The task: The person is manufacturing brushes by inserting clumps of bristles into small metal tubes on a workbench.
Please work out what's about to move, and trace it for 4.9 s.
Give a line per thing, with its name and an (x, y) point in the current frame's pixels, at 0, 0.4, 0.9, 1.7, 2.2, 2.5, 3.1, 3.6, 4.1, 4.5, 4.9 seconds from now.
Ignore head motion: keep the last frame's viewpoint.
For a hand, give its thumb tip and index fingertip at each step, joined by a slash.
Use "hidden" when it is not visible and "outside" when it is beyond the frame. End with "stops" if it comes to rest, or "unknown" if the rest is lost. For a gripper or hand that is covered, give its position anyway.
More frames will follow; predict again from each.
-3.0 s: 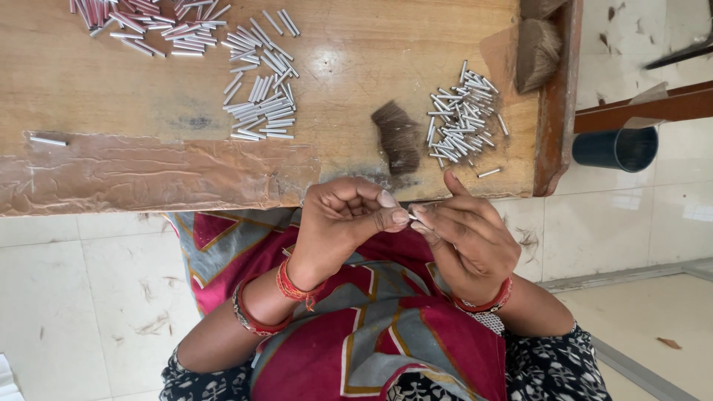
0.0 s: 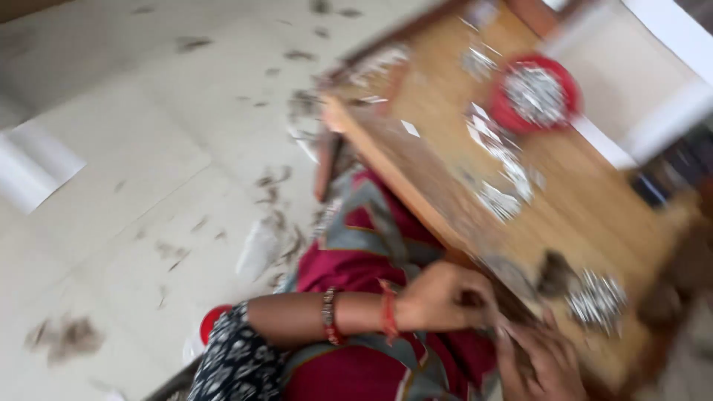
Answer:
brown bristle bundle: (554, 274) (554, 274) (554, 274) (554, 274) (554, 274) (554, 274) (554, 274) (531, 300) (527, 301) (530, 305) (531, 306)
pile of bristle-filled metal tubes: (596, 300) (596, 300) (596, 300) (590, 309) (587, 309) (602, 280) (594, 272) stops
left hand: (490, 319)/(488, 310) (503, 258)/(499, 247) (535, 307)/(530, 294) (543, 314)/(557, 306) (551, 319)/(563, 316) (575, 293)/(585, 294) (530, 281)/(529, 266) (511, 290)/(514, 262) (511, 295)/(513, 261) (513, 307)/(516, 268) (503, 312)/(510, 276)

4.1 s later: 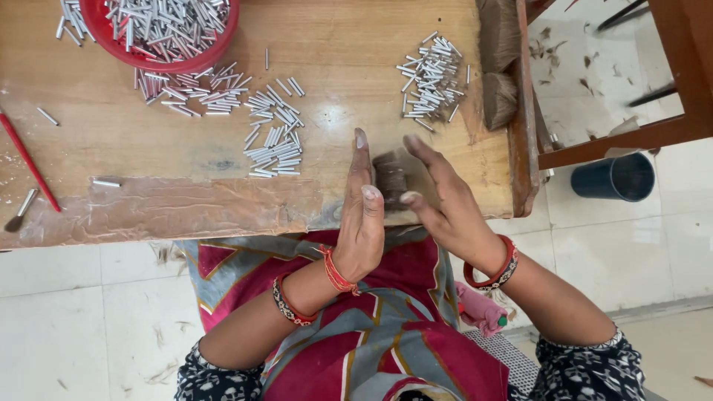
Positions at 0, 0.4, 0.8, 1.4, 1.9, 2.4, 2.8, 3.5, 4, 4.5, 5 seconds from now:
thick clump of brown bristles: hidden hidden hidden hidden hidden (406, 202) (442, 212) (404, 205) hidden hidden hidden
left hand: (373, 189)/(359, 138) (378, 204)/(365, 146) (374, 218)/(365, 159) (385, 223)/(380, 165) (398, 220)/(397, 184) (395, 211)/(398, 192) (393, 201)/(389, 163) (373, 203)/(370, 157) (374, 228)/(366, 167) (379, 233)/(363, 171) (387, 203)/(406, 136)
right hand: (403, 203)/(412, 141) (443, 210)/(420, 146) (436, 222)/(425, 154) (415, 220)/(404, 174) (414, 218)/(407, 190) (414, 216)/(410, 193) (444, 220)/(449, 201) (406, 220)/(401, 179) (444, 227)/(423, 153) (434, 250)/(427, 177) (431, 234)/(407, 225)

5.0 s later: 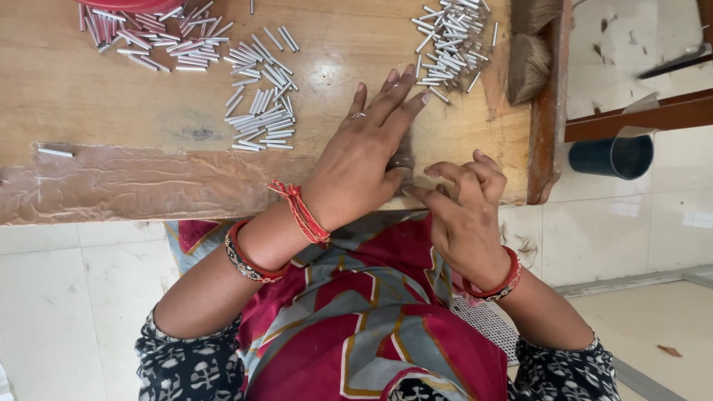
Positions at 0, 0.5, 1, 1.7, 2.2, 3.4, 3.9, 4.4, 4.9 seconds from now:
brown bristle bundle: (402, 150) (404, 151) (405, 152) (387, 134) stops
small metal tube: hidden hidden hidden hidden hidden (268, 125) (405, 222) (411, 228) (403, 220)
thin tuft of brown bristles: hidden (406, 201) (405, 202) (386, 207) (398, 216) (403, 207) (415, 221) (415, 226) (407, 219)
left hand: (394, 169)/(423, 90) (400, 182)/(418, 88) (401, 182)/(421, 95) (377, 212)/(372, 198) (386, 232)/(390, 225) (270, 160)/(274, 139) (392, 215)/(391, 205) (394, 220)/(393, 212) (389, 215)/(384, 204)
right hand: (439, 206)/(413, 195) (417, 205)/(413, 198) (414, 209)/(411, 202) (405, 218)/(401, 208) (406, 235)/(403, 213) (420, 217)/(410, 210) (421, 230)/(423, 220) (416, 231)/(417, 221) (415, 228)/(409, 212)

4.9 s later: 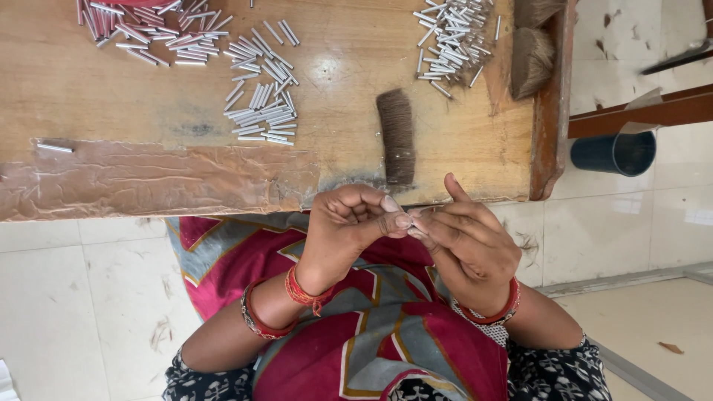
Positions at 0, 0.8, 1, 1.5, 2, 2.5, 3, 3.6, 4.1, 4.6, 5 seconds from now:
small metal tube: (410, 223) (414, 230) (410, 232) (443, 159) stops
small metal tube: hidden hidden hidden hidden hidden hidden hidden hidden hidden (284, 138) (349, 164)
thin tuft of brown bristles: hidden hidden hidden hidden hidden (411, 200) (406, 201) (396, 215) (404, 219) stops
left hand: (396, 217)/(392, 207) (402, 228)/(398, 222) (401, 232)/(395, 226) (402, 174)/(402, 162) (403, 188)/(403, 160) (405, 189)/(402, 156) (404, 175)/(400, 153) (388, 224)/(383, 214) (399, 232)/(399, 232) (288, 153)/(283, 150) (319, 175)/(330, 156)
right hand: (422, 231)/(417, 215) (426, 240)/(420, 220) (424, 244)/(416, 226) (447, 207)/(422, 192) (425, 211)/(417, 200) (416, 206)/(414, 200) (415, 209)/(410, 198) (409, 226)/(404, 217) (414, 239)/(407, 218) (424, 224)/(414, 212) (422, 227)/(415, 217)

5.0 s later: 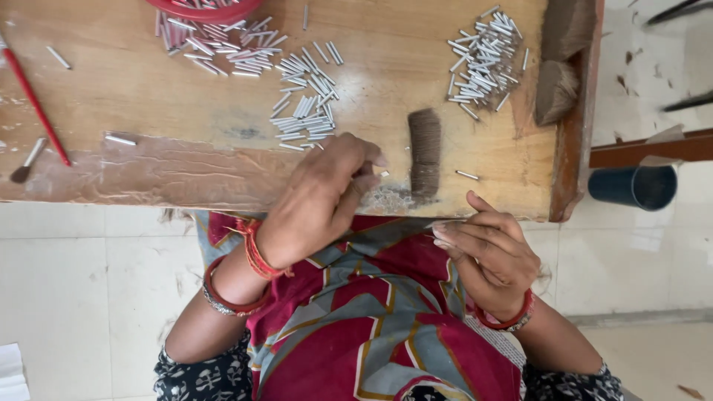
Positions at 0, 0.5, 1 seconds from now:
small metal tube: (382, 174) (440, 245) (437, 238)
thin tuft of brown bristles: (432, 225) (447, 244) (443, 236)
left hand: (353, 182)/(366, 165) (428, 232)/(427, 222) (423, 231)/(418, 220)
right hand: (446, 239)/(442, 228) (452, 251)/(454, 241) (445, 241)/(447, 230)

